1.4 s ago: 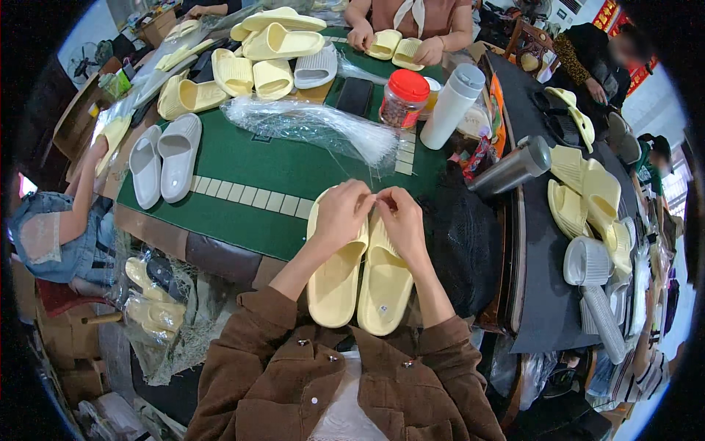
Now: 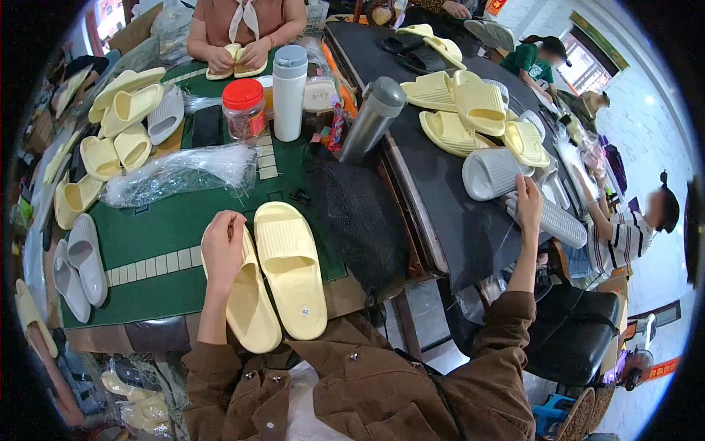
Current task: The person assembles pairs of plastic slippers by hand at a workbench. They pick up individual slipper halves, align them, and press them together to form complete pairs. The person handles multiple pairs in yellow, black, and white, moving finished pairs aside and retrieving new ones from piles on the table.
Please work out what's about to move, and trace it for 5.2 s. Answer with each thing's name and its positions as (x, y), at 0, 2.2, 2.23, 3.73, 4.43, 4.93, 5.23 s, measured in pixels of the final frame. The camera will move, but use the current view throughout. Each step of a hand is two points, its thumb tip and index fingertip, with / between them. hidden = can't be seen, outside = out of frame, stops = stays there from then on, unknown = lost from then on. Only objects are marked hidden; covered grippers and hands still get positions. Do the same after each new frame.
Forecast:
yellow slipper: (247, 295) (245, 298) (246, 298) (232, 303) (206, 282) (99, 281) (85, 296)
yellow slipper: (290, 268) (290, 268) (290, 268) (290, 268) (268, 269) (129, 254) (106, 264)
light gray slipper: (492, 174) (464, 208) (464, 209) (451, 224) (453, 216) (458, 220) (451, 233)
light gray slipper: (554, 220) (472, 136) (473, 135) (436, 161) (435, 157) (448, 166) (440, 176)
left hand: (239, 217)/(238, 220) (240, 218)/(240, 221) (240, 218)/(240, 221) (236, 224)/(231, 215) (262, 292)/(253, 269) (115, 274)/(113, 258) (106, 284)/(94, 269)
right hand: (519, 174)/(518, 181) (488, 199)/(493, 161) (487, 197)/(491, 161) (477, 196)/(478, 189) (468, 190)/(467, 181) (473, 198)/(472, 183) (470, 214)/(474, 200)

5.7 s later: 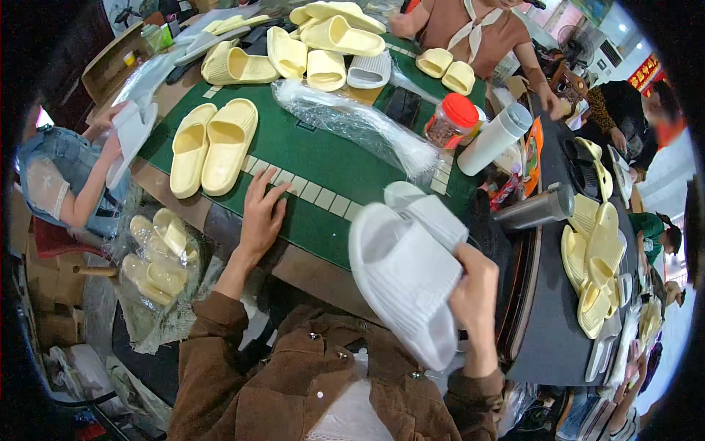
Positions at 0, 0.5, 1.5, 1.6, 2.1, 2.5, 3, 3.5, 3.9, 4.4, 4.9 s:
light gray slipper: (402, 281) (352, 239) (364, 264) (361, 263) (362, 263) (363, 264) (365, 263) (371, 265) stops
light gray slipper: (432, 220) (412, 239) (417, 273) stops
thin clear plastic tie: hidden hidden hidden hidden hidden hidden (419, 184) (411, 201) (419, 242) (447, 309) (362, 352)
left hand: (280, 200)/(286, 185) (288, 203)/(292, 189) (360, 255)/(367, 225) (360, 255)/(368, 225) (360, 255)/(368, 225) (359, 254)/(368, 226) (360, 253)/(369, 225) (377, 231)/(385, 207) (388, 241)/(398, 232) (329, 258)/(360, 240) (341, 317)/(364, 302)
right hand: (445, 263)/(451, 256) (449, 234)/(441, 226) (462, 241)/(457, 235) (461, 234)/(457, 228) (442, 208)/(442, 208) (415, 188)/(421, 187) (424, 181)/(428, 177) (422, 205)/(422, 201) (439, 252)/(442, 245) (461, 301)/(467, 297) (409, 303)/(409, 291)

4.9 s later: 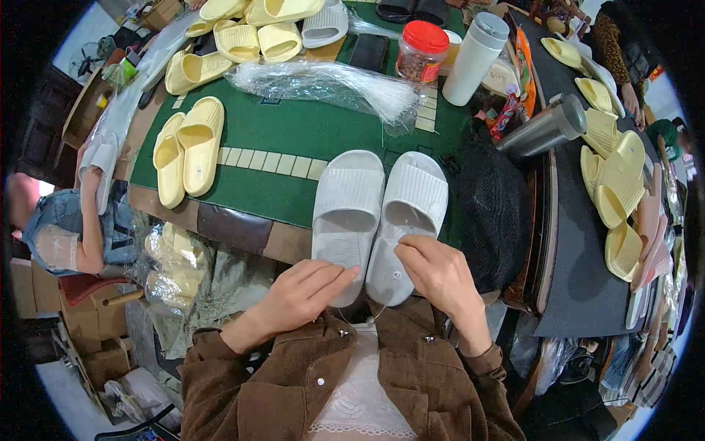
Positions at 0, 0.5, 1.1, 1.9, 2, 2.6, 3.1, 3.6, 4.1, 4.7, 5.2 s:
thin clear plastic tie: (361, 323) hidden hidden (383, 227) (385, 229) (389, 146) (370, 147) (379, 150) (393, 144) stops
left hand: (334, 289)/(353, 269) (346, 268)/(350, 219) (388, 247)/(359, 224) (393, 227)/(366, 231) (393, 229)/(367, 234) (396, 225)/(371, 224) (394, 230)/(371, 233) (376, 251)/(373, 224) (393, 152)/(390, 135) (390, 149)/(393, 148) (389, 154)/(391, 148)
right hand: (409, 260)/(405, 248) (407, 240)/(401, 209) (398, 228)/(401, 198) (404, 232)/(394, 211) (415, 229)/(405, 213) (408, 145)/(411, 142) (369, 139)/(371, 139) (384, 145)/(379, 140) (402, 141)/(397, 133) (406, 139)/(402, 134) (398, 144)/(394, 139)

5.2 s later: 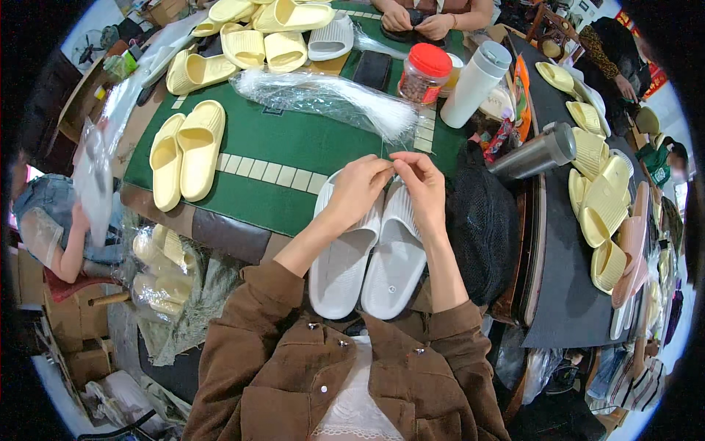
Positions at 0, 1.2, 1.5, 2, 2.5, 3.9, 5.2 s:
light gray slipper: (344, 245) (344, 245) (352, 247) (359, 254) (360, 251) (362, 251) (338, 227)
yellow slipper: (608, 266) (608, 266) (608, 266) (608, 266) (608, 266) (570, 295) (559, 295)
yellow slipper: (606, 200) (606, 200) (606, 200) (606, 200) (604, 198) (581, 236) (559, 238)
thin clear plastic tie: (392, 163) (394, 162) (414, 159) hidden hidden hidden hidden
left hand: (388, 172)/(390, 167) (386, 174)/(387, 169) (381, 170)/(384, 168) (378, 168)/(384, 162) (381, 173)/(386, 166) (384, 175)/(388, 168) (387, 281)/(399, 251)
right hand: (398, 164)/(394, 158) (407, 158)/(399, 149) (448, 157)/(432, 147) (602, 258)/(597, 245) (597, 222)/(623, 194) (585, 254)/(601, 250) (575, 278)/(577, 264)

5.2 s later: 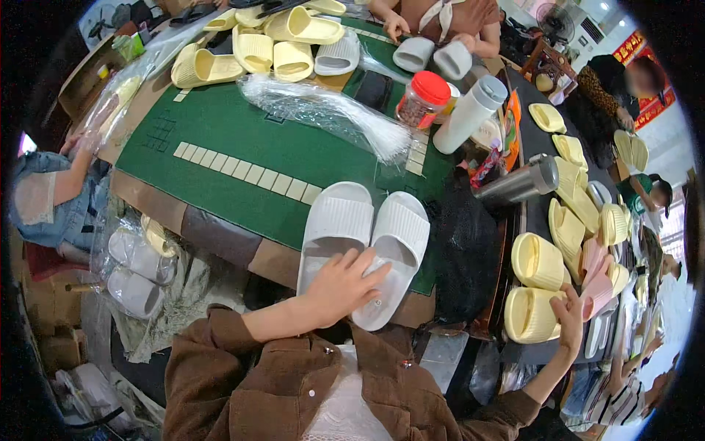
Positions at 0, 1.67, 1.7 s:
light gray slipper: (334, 237) (155, 164) (155, 164)
light gray slipper: (392, 257) (203, 137) (203, 137)
yellow slipper: (535, 314) (333, 236) (333, 236)
yellow slipper: (538, 261) (380, 210) (380, 210)
left hand: (372, 294)/(386, 266) (300, 206)/(303, 183) (308, 211)/(310, 187)
right hand: (551, 299)/(553, 286) (375, 257)/(378, 216) (380, 259)/(383, 218)

